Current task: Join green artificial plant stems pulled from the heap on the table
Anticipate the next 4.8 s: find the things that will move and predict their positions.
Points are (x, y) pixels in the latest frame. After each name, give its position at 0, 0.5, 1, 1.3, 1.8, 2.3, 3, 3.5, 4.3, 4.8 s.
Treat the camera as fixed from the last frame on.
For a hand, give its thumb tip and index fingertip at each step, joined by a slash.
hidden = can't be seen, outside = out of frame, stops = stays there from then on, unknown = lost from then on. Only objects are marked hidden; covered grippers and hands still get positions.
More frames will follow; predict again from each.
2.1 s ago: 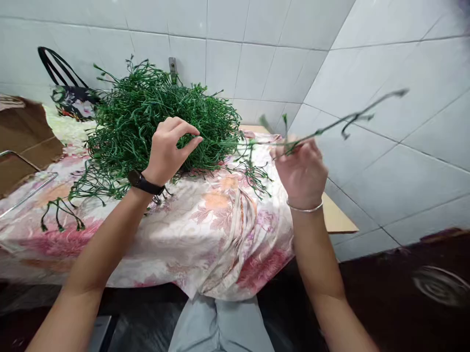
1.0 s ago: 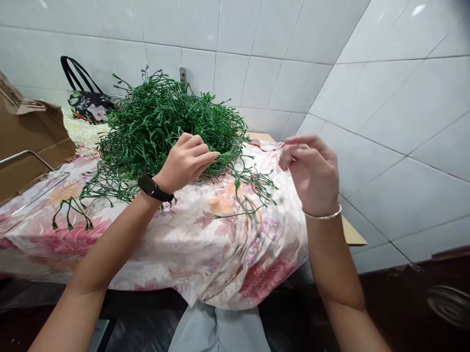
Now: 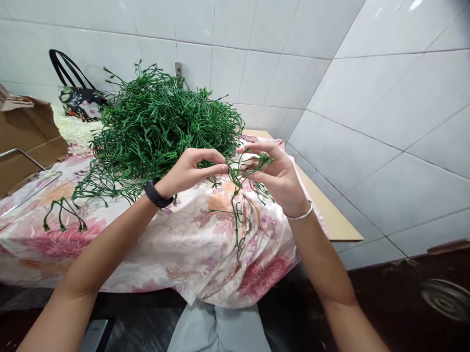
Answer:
left hand: (229, 168)/(225, 171) (228, 165)/(219, 163) (226, 163)/(218, 161) (227, 164)/(218, 163) (222, 159)/(216, 156) (227, 166)/(222, 162) (221, 159)/(234, 155) (233, 184)/(224, 166) (235, 180)/(239, 169) (225, 168)/(234, 162)
right hand: (247, 172)/(247, 149) (259, 162)/(259, 138) (254, 173)/(243, 154) (248, 173)/(242, 163) (252, 165)/(252, 162) (253, 169)/(245, 155) (243, 174)/(243, 175) (243, 173)/(244, 172) (244, 175)/(243, 170) (250, 169)/(249, 164)

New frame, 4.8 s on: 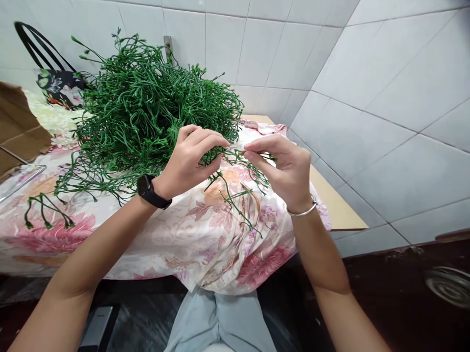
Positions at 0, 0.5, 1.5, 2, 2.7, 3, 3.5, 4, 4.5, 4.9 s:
branched green artificial plant stem: (224, 182) (231, 177) (228, 185) (232, 184) (228, 180) (227, 180) (233, 186) (236, 192) (237, 186) (238, 181)
left hand: (221, 155)/(230, 148) (225, 155)/(222, 154) (229, 164)/(228, 159) (231, 166)/(228, 163) (228, 158)/(227, 157) (232, 162)/(230, 155) (238, 172)/(231, 155) (240, 183)/(230, 153) (237, 171)/(233, 159) (231, 162)/(234, 157)
right hand: (248, 156)/(247, 150) (257, 147)/(257, 141) (238, 164)/(231, 158) (238, 161)/(237, 166) (265, 139)/(265, 138) (254, 149)/(255, 133) (240, 163)/(236, 158) (239, 164)/(239, 164) (242, 161)/(238, 163) (244, 160)/(244, 160)

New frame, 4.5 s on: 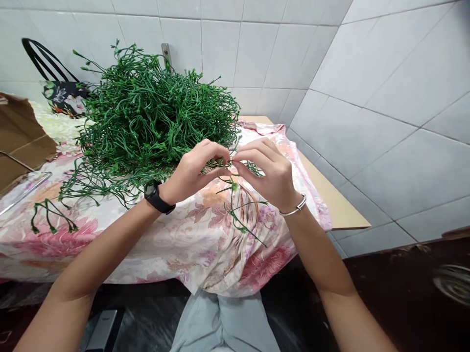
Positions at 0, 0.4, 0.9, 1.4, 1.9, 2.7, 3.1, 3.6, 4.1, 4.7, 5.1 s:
branched green artificial plant stem: (234, 187) (235, 182) (231, 184) (219, 184) (236, 176) (233, 186) (230, 181) (235, 189) (240, 189) (237, 190) (236, 185)
left hand: (232, 172)/(229, 160) (227, 164)/(230, 159) (226, 163)/(222, 167) (217, 158)/(215, 163) (221, 164)/(220, 148) (229, 173)/(227, 157) (221, 162)/(226, 159) (222, 164)/(230, 160) (230, 170)/(227, 162) (222, 170)/(221, 165) (224, 166)/(222, 164)
right hand: (237, 163)/(233, 164) (240, 161)/(239, 161) (237, 160)/(234, 164) (283, 127)/(276, 135) (252, 147)/(244, 132) (239, 160)/(233, 159) (239, 169)/(232, 170) (229, 173)/(229, 164) (232, 170)/(226, 164) (231, 167)/(223, 163) (234, 165)/(225, 159)

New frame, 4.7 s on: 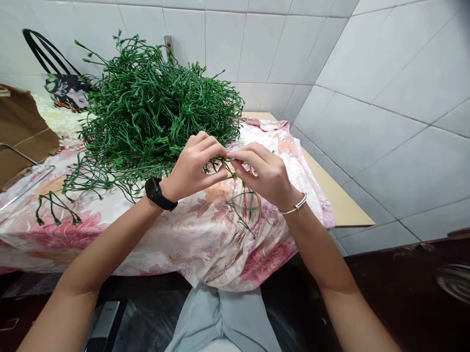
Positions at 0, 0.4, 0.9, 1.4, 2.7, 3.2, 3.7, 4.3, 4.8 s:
branched green artificial plant stem: (241, 186) (240, 181) (237, 184) (241, 187) (235, 172) (244, 175) (250, 181) (241, 174) (194, 111)
left hand: (227, 165)/(225, 161) (229, 161)/(226, 159) (227, 159)/(223, 161) (233, 159)/(226, 164) (226, 159)/(225, 153) (230, 165)/(232, 150) (234, 172)/(236, 148) (234, 139)/(234, 139) (212, 118)/(205, 120)
right hand: (236, 162)/(227, 158) (239, 161)/(230, 154) (230, 166)/(231, 167) (236, 158)/(240, 170) unknown

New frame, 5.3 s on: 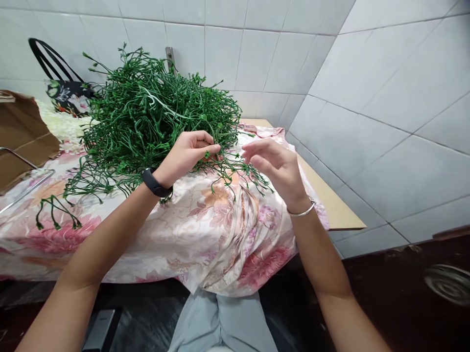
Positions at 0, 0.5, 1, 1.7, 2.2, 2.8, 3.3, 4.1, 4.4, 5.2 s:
branched green artificial plant stem: (204, 149) (209, 147) (210, 152) (233, 161) (227, 169) (224, 173) (214, 168) (223, 171) (224, 169) (222, 174)
left hand: (223, 147)/(217, 149) (218, 144)/(210, 145) (213, 135)/(209, 146) (237, 166)/(236, 163) (229, 167)/(232, 170) (234, 167)/(224, 174) (231, 166)/(227, 164) (237, 175)/(235, 165) (233, 165)/(235, 159) (233, 170)/(230, 172)
right hand: (248, 161)/(244, 149) (255, 151)/(252, 142) (239, 167)/(239, 164) (250, 160)/(243, 155) (237, 173)/(234, 163) (244, 160)/(242, 167) (252, 151)/(251, 145) (240, 164)/(240, 163) (244, 161)/(247, 161) (235, 174)/(238, 169)

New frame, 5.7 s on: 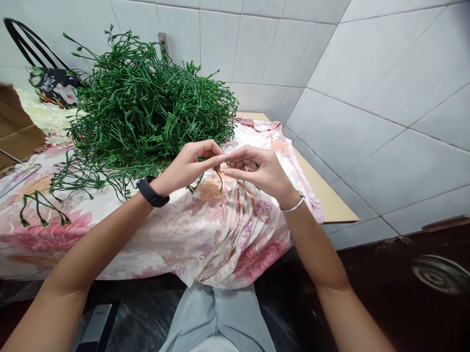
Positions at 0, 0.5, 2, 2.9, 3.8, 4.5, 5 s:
branched green artificial plant stem: (216, 170) (217, 164) (223, 166) (203, 159) (217, 166) (219, 167) (220, 167)
left hand: (231, 159)/(225, 163) (221, 153)/(220, 160) (229, 153)/(229, 161) (220, 136)/(219, 140) (228, 164)/(230, 154) (230, 166)/(229, 164) (230, 167)/(231, 168)
right hand: (227, 170)/(226, 162) (225, 166)/(229, 176) (234, 161)/(243, 175) (264, 140)/(263, 133) (235, 159)/(235, 160) (227, 168)/(232, 164) (232, 166)/(232, 164)

